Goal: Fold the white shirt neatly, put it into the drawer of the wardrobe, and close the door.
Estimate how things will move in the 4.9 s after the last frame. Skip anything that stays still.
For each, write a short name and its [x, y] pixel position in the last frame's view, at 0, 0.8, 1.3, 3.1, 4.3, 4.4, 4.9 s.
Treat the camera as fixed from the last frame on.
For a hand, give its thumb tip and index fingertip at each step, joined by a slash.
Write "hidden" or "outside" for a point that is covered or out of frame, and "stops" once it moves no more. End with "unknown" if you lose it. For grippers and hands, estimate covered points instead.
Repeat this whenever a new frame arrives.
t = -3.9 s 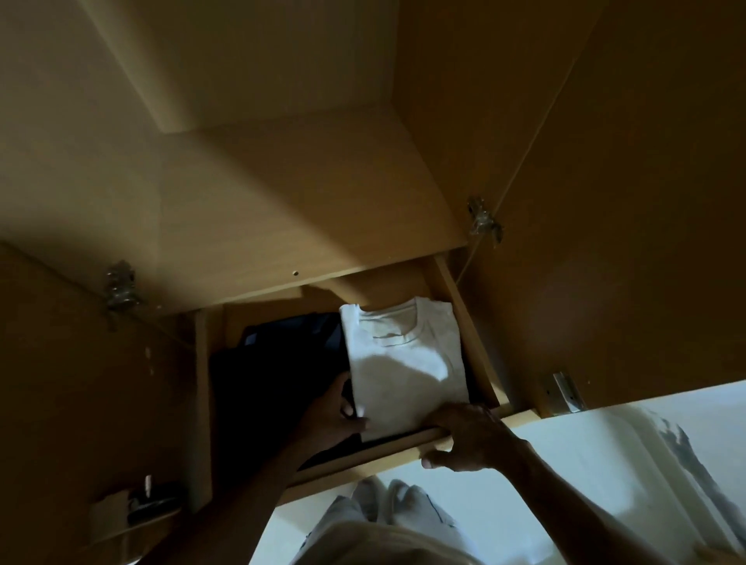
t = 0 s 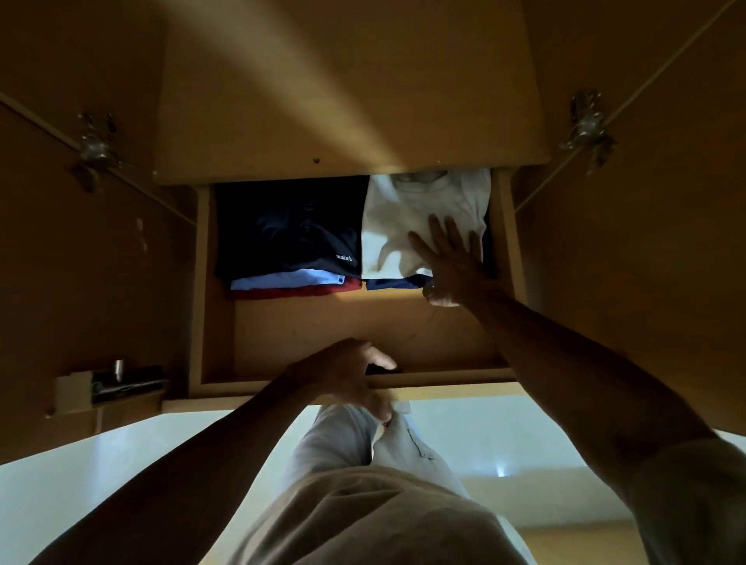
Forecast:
folded white shirt: [422, 224] [404, 206] hidden hidden hidden hidden hidden
wooden drawer: [353, 315] [354, 279] [349, 226] [290, 198] stops
wooden wardrobe door with keyhole and sticker: [659, 256] [659, 256] [659, 256] [659, 256] outside outside outside
left hand: [367, 411]/[379, 366] [378, 344]/[382, 320] [375, 232]/[368, 206] [327, 187]/[337, 145] outside outside [696, 374]/[646, 332]
right hand: [426, 292]/[415, 231] [437, 193]/[442, 160] [443, 150]/[461, 138] [435, 141]/[460, 134] outside outside [655, 393]/[602, 355]

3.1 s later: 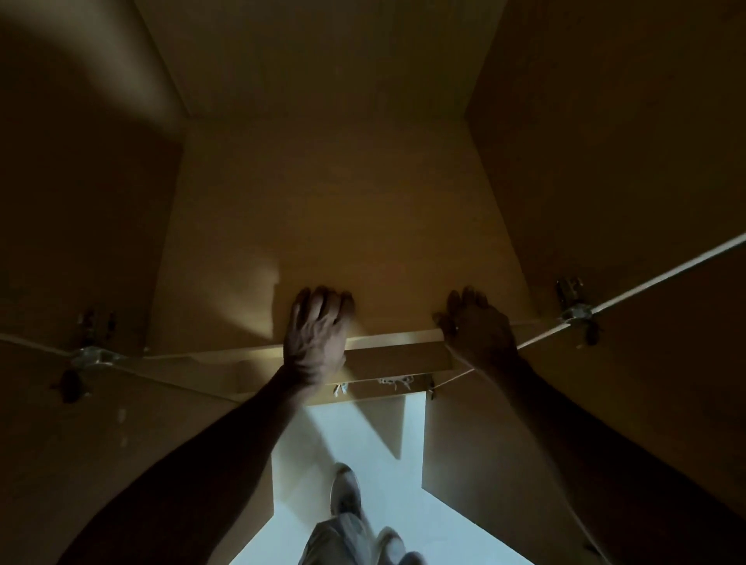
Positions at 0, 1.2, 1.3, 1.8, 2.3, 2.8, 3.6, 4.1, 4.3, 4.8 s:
wooden wardrobe door with keyhole and sticker: [641, 396] outside outside outside outside outside outside stops
plain wooden wardrobe door: [82, 454] [82, 454] [82, 454] [82, 454] [82, 454] [82, 454] [82, 454] [82, 454] [82, 454] outside
left hand: [328, 347]/[337, 304] outside outside outside [454, 389]/[446, 403] [410, 265]/[405, 303] [325, 379]/[348, 377] unknown
right hand: [435, 308]/[454, 294] outside outside outside [443, 426]/[448, 425] [402, 334]/[414, 339] [403, 422]/[417, 377] outside outside unknown

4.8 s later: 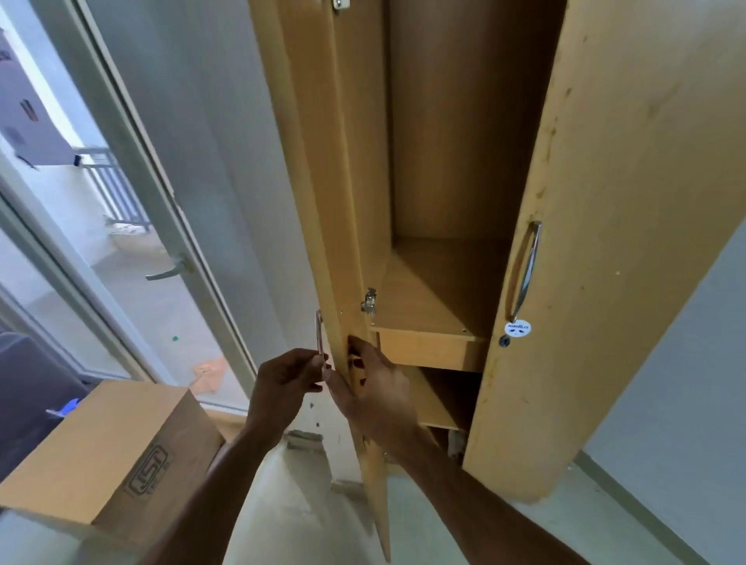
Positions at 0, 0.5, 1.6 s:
wooden wardrobe door with keyhole and sticker: [618, 245] [618, 245] [628, 208]
plain wooden wardrobe door: [326, 245] [403, 228] [411, 192]
left hand: [317, 360]/[328, 361] [432, 345]/[424, 354] [496, 274]/[485, 282]
right hand: [325, 366]/[345, 337] [450, 340]/[459, 357] [532, 276]/[527, 277]

